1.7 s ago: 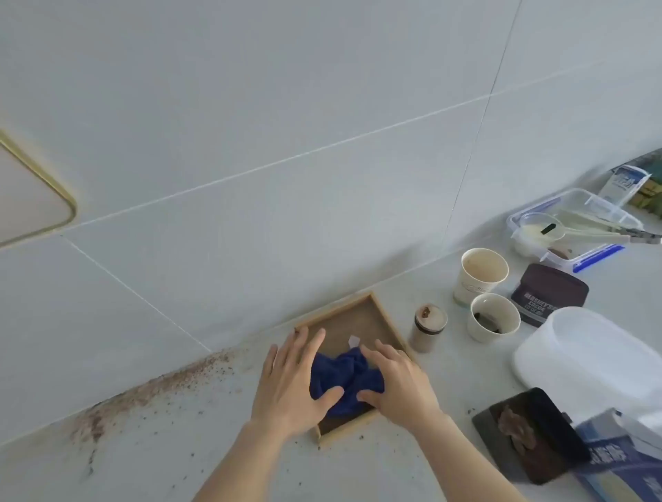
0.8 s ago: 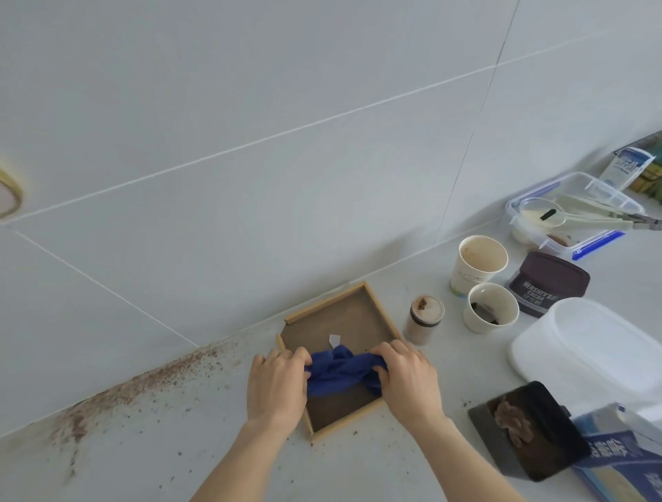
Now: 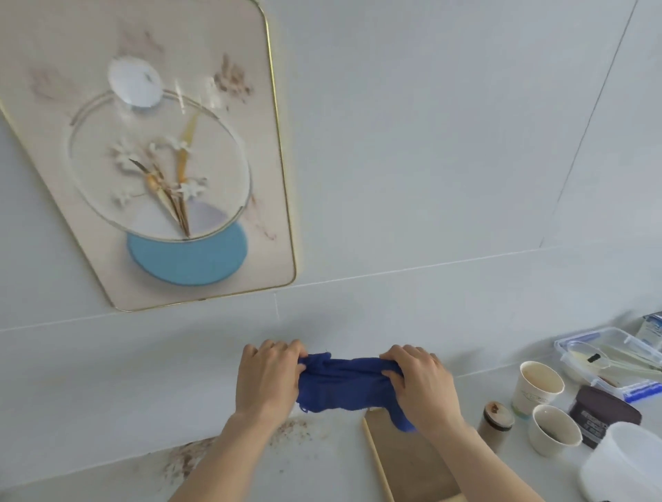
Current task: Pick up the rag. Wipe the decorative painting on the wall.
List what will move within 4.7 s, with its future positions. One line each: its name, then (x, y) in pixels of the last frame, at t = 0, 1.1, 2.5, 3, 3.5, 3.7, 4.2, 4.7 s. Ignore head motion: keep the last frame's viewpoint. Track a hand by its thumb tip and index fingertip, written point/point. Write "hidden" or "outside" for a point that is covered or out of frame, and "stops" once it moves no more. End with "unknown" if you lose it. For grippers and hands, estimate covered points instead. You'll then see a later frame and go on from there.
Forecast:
dark blue rag: (350, 384) (237, 313) (279, 249) (269, 179) (271, 213) (279, 261) (245, 107) (231, 89)
left hand: (299, 354)/(303, 353) (215, 281)/(217, 273) (204, 204)/(202, 159) (206, 204)/(201, 158) (209, 205)/(202, 158) (208, 208)/(201, 159) (217, 179)/(191, 117) (225, 185)/(192, 119)
right hand: (396, 365)/(386, 362) (264, 269)/(252, 276) (284, 267)/(259, 254) (282, 196)/(261, 189) (289, 230)/(265, 219) (299, 280)/(274, 270) (262, 116)/(250, 97) (249, 96)/(225, 77)

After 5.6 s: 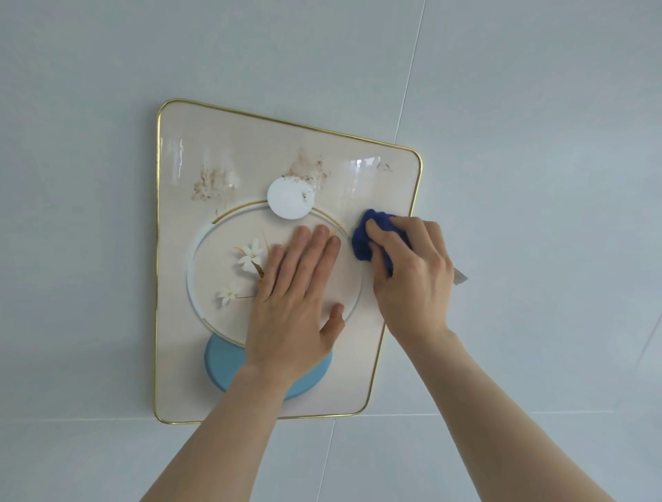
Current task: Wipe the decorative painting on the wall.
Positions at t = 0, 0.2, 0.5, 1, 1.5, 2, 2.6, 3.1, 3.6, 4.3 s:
dark blue rag: (379, 237) (380, 240) (394, 166) (377, 251) (379, 348) (410, 252) (317, 174) (323, 202) (333, 187) (338, 256)
left hand: (332, 298)/(325, 235) (333, 300)/(326, 235) (332, 302)/(327, 237) (334, 300)/(325, 235) (331, 304)/(327, 236) (312, 282)/(292, 209) (309, 286)/(272, 217) (311, 285)/(270, 219) (312, 286)/(271, 219) (304, 288)/(269, 217)
right hand: (388, 243)/(378, 228) (391, 240)/(385, 225) (399, 169)/(401, 149) (374, 259)/(370, 245) (399, 371)/(378, 361) (412, 213)/(420, 197) (313, 175)/(307, 158) (329, 214)/(306, 194) (336, 193)/(324, 175) (361, 275)/(331, 253)

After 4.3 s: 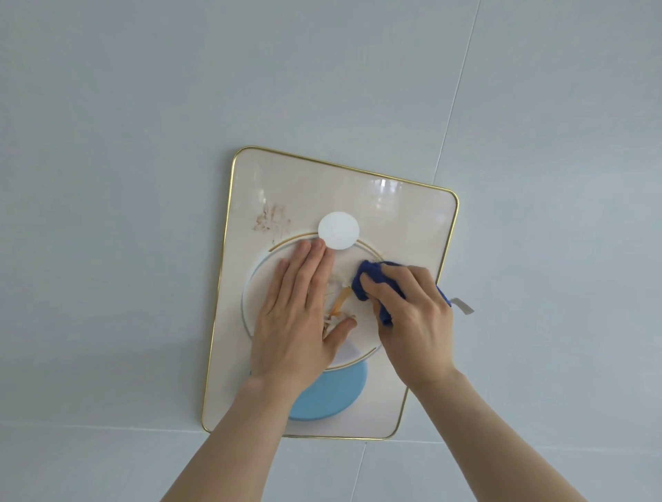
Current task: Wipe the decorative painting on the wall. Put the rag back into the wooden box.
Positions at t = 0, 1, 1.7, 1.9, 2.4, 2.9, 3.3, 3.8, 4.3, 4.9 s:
dark blue rag: (379, 285) (301, 238) (297, 212) (311, 177) (278, 231) (329, 259) (321, 292) (366, 477) outside outside
left hand: (346, 313)/(319, 247) (292, 311)/(226, 242) (290, 311)/(225, 242) (291, 313)/(225, 240) (289, 311)/(224, 242) (289, 312)/(221, 241) (291, 323)/(222, 241) (312, 394)/(312, 346) outside/(431, 500) outside
right hand: (399, 303)/(374, 281) (313, 243)/(285, 229) (315, 226)/(290, 206) (315, 183)/(304, 167) (282, 235)/(261, 219) (340, 266)/(320, 248) (346, 316)/(318, 294) (346, 440)/(357, 423) outside outside

